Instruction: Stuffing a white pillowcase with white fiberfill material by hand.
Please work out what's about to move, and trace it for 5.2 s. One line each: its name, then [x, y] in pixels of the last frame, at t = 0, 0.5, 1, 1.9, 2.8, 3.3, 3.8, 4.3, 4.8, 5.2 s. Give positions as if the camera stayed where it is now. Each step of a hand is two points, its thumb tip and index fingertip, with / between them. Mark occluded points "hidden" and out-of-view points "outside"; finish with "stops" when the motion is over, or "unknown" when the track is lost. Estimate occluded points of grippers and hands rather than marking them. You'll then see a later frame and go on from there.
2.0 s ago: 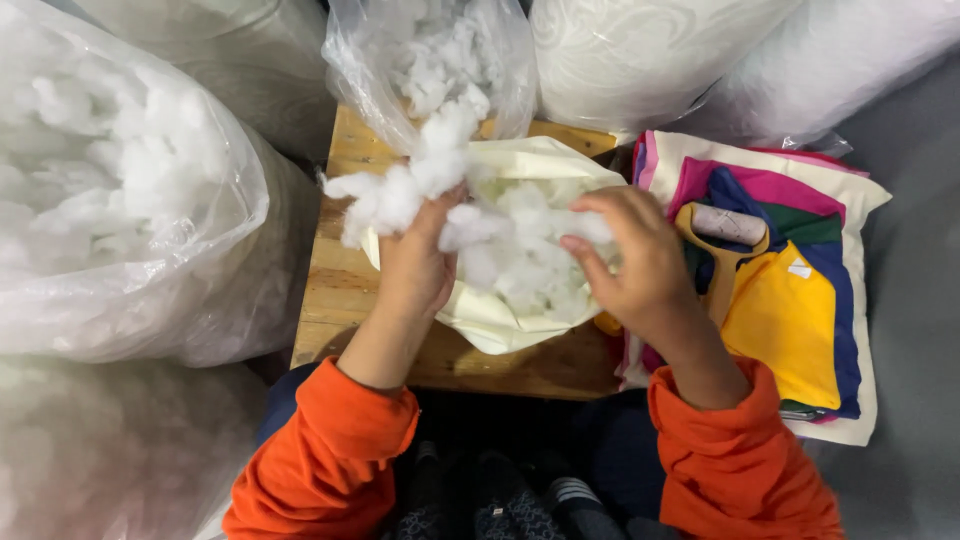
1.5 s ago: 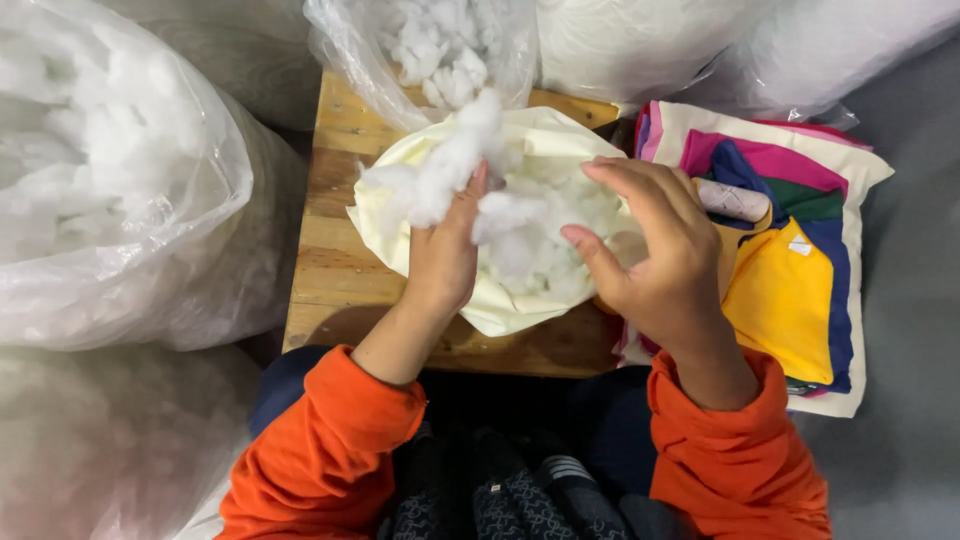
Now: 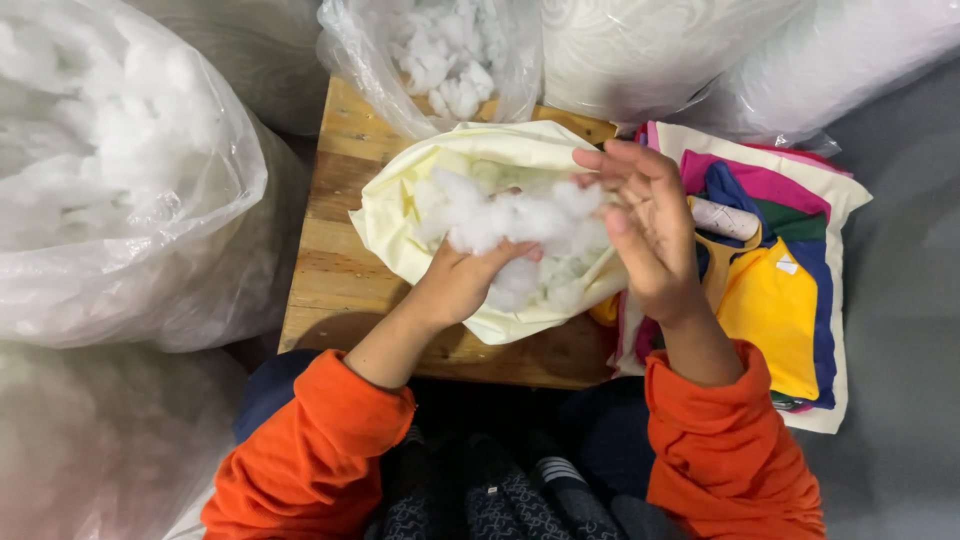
cream-white pillowcase: [495, 234] [495, 234] [495, 234] [495, 234] [509, 235] [520, 229] [513, 235] [503, 230] [521, 216] [516, 229]
handful of white fiberfill: [495, 214] [389, 180] [462, 197] [600, 212] hidden hidden hidden hidden hidden hidden
small tuft of white fiberfill: hidden hidden hidden hidden [429, 319] [381, 329] hidden hidden hidden hidden
left hand: [542, 236]/[538, 212] [419, 173]/[444, 181] [506, 204]/[514, 214] [467, 183]/[480, 172] [438, 221]/[383, 161] [437, 211]/[409, 159] [415, 208]/[399, 162] [421, 192]/[399, 145] [425, 181]/[429, 135] [516, 195]/[514, 156]
right hand: [612, 213]/[614, 145] [668, 198]/[663, 182] [577, 191]/[578, 175] [673, 197]/[649, 176] [549, 213]/[524, 195] [378, 384]/[334, 355] [387, 359]/[380, 357] [512, 226]/[513, 207] [474, 257]/[469, 253] [643, 208]/[678, 174]

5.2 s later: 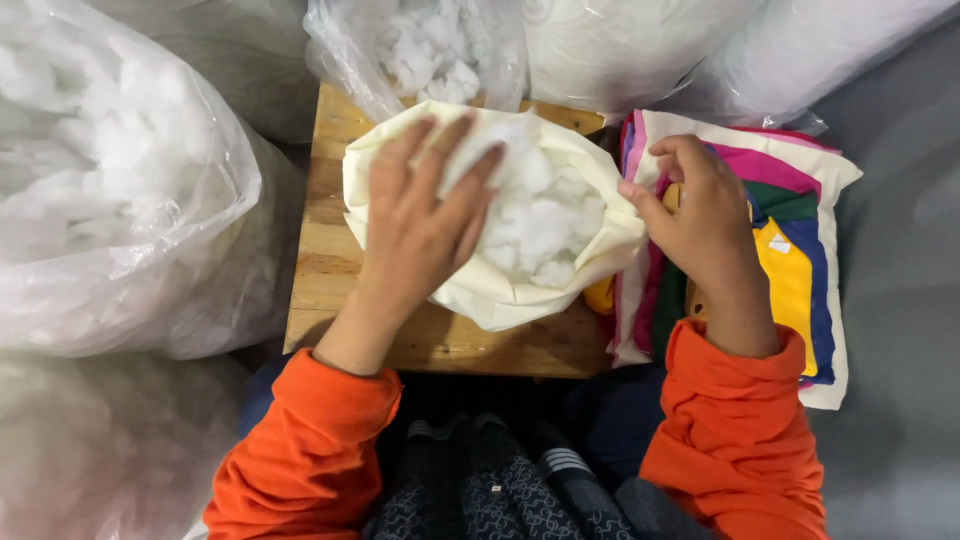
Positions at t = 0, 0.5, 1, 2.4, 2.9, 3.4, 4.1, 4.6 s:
left hand: [498, 184]/[493, 145] [418, 211]/[390, 128] [414, 206]/[378, 106] [473, 235]/[481, 202] [461, 224]/[466, 207] [440, 231]/[437, 195] [424, 248]/[443, 193] [475, 256]/[505, 177]
right hand: [625, 191]/[656, 156] [601, 226]/[605, 171] [625, 201]/[652, 153] [562, 228]/[558, 195] [620, 202]/[586, 190] [569, 212]/[558, 176] [580, 222]/[540, 194] [527, 258]/[515, 213]

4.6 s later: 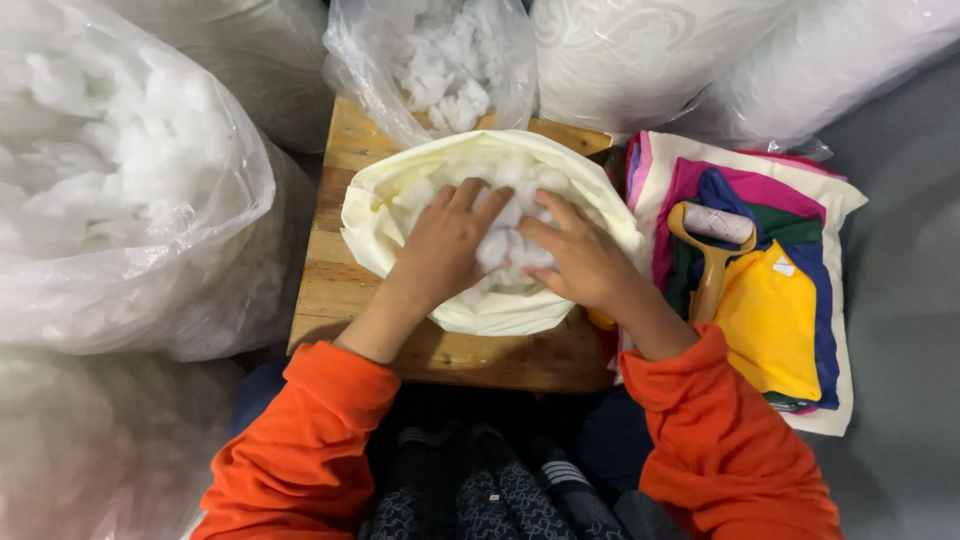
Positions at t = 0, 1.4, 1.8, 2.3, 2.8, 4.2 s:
cream-white pillowcase: [492, 233] [492, 233] [496, 239] [512, 224] [499, 232] [496, 235]
left hand: [478, 267]/[511, 191] [479, 250]/[485, 146] [438, 255]/[476, 213] [418, 228]/[420, 207] [477, 264]/[498, 234] [416, 200]/[407, 176]
right hand: [530, 271]/[519, 226] [548, 251]/[543, 194] [554, 262]/[532, 235] [493, 273]/[454, 245] [525, 273]/[518, 243] [597, 236]/[621, 197]

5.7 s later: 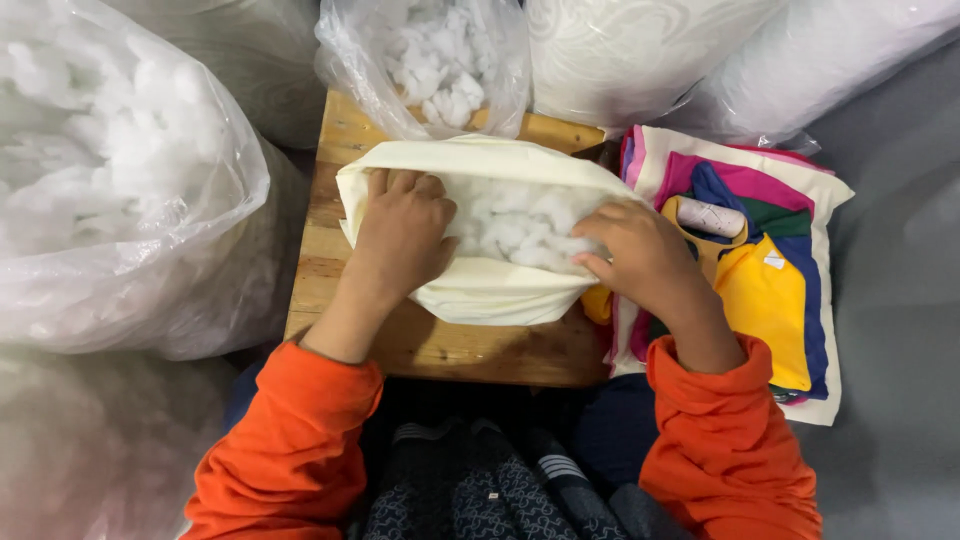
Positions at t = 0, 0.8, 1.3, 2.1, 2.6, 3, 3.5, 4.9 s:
cream-white pillowcase: [495, 233] [497, 235] [505, 239] [520, 214] [514, 215] [509, 224] [515, 228] [485, 238]
left hand: [449, 245]/[444, 220] [464, 218]/[472, 193] [376, 158]/[412, 193] [348, 130]/[367, 110] [330, 126]/[315, 102] [341, 177]/[291, 150] [367, 178]/[415, 159] [427, 62]/[431, 35]
right hand: [578, 256]/[574, 238] [534, 288]/[509, 269] [630, 180]/[592, 220] [712, 150]/[651, 150] [713, 172]/[671, 159] [689, 205]/[744, 210] [688, 210]/[660, 179] [589, 123]/[587, 100]

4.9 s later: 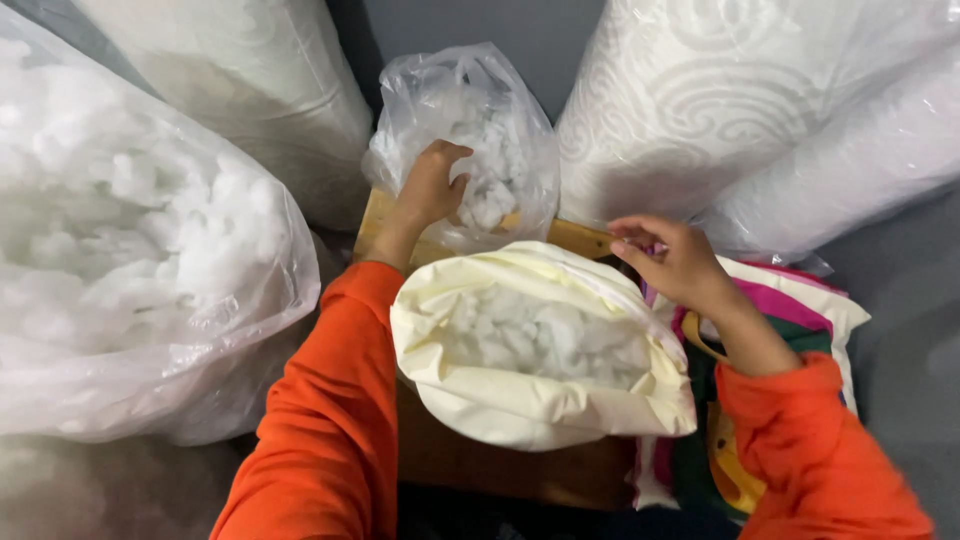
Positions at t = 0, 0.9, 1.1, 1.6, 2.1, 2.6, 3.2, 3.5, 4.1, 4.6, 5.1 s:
handful of white fiberfill: [483, 187] [478, 184] [485, 176] [596, 190] [548, 374] [476, 354] [487, 342] [496, 351] [493, 354] [493, 318] [522, 352]
left hand: [466, 174]/[471, 152] [477, 190]/[475, 182] [490, 172]/[489, 165] [587, 223]/[627, 171] [575, 414]/[581, 350] [499, 362]/[494, 328] [477, 349]/[494, 282] [518, 356]/[529, 302] [504, 356]/[531, 306] [499, 328]/[508, 282] [575, 395]/[559, 315]
right hand: [617, 246]/[615, 224] [470, 213]/[473, 153] [482, 191]/[481, 170] [585, 212]/[603, 203] [563, 384]/[583, 356] [613, 367]/[629, 354] [553, 400]/[556, 284] [568, 355]/[591, 292] [618, 339]/[629, 337] [591, 375]/[581, 346] [554, 369]/[564, 369]

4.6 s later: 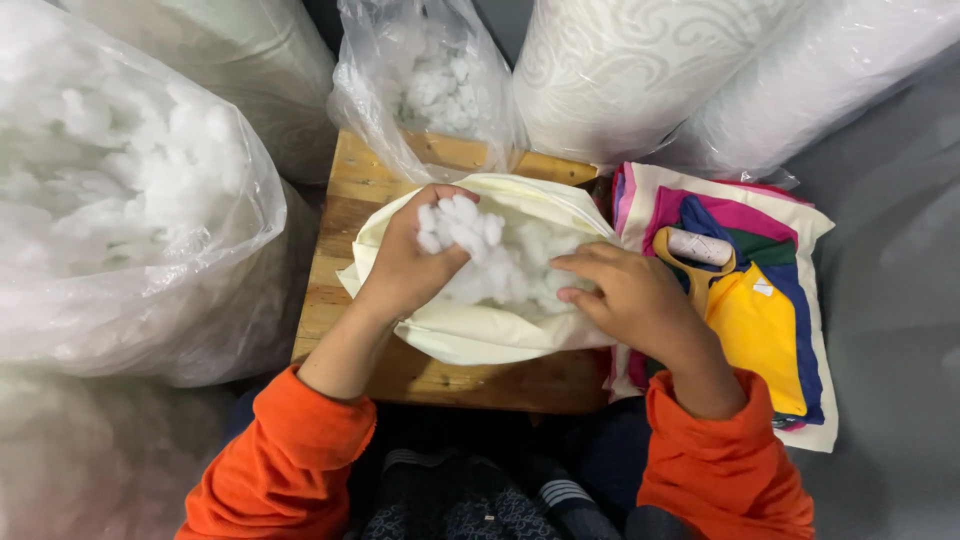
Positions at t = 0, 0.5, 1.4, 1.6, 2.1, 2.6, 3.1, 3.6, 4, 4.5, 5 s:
handful of white fiberfill: [463, 237] [491, 261] [431, 225] [452, 241] [404, 207] [448, 212] [470, 234] [410, 184] [493, 233] [531, 252] [491, 255]
left hand: [470, 246]/[475, 201] [542, 297]/[525, 227] [467, 241]/[464, 222] [491, 266]/[490, 234] [444, 215]/[439, 205] [471, 253]/[468, 219] [525, 229]/[546, 218] [444, 198]/[406, 155] [478, 249]/[479, 216] [471, 262]/[485, 246] [476, 276]/[487, 237]
right hand: [563, 287]/[553, 263] [521, 274]/[531, 274] [503, 321]/[496, 313] [541, 286]/[563, 222] [535, 249]/[568, 246] [537, 249]/[531, 221] [508, 272]/[502, 259] [500, 267]/[535, 265] [548, 256]/[574, 216] [557, 260]/[568, 252] [510, 267]/[511, 247]

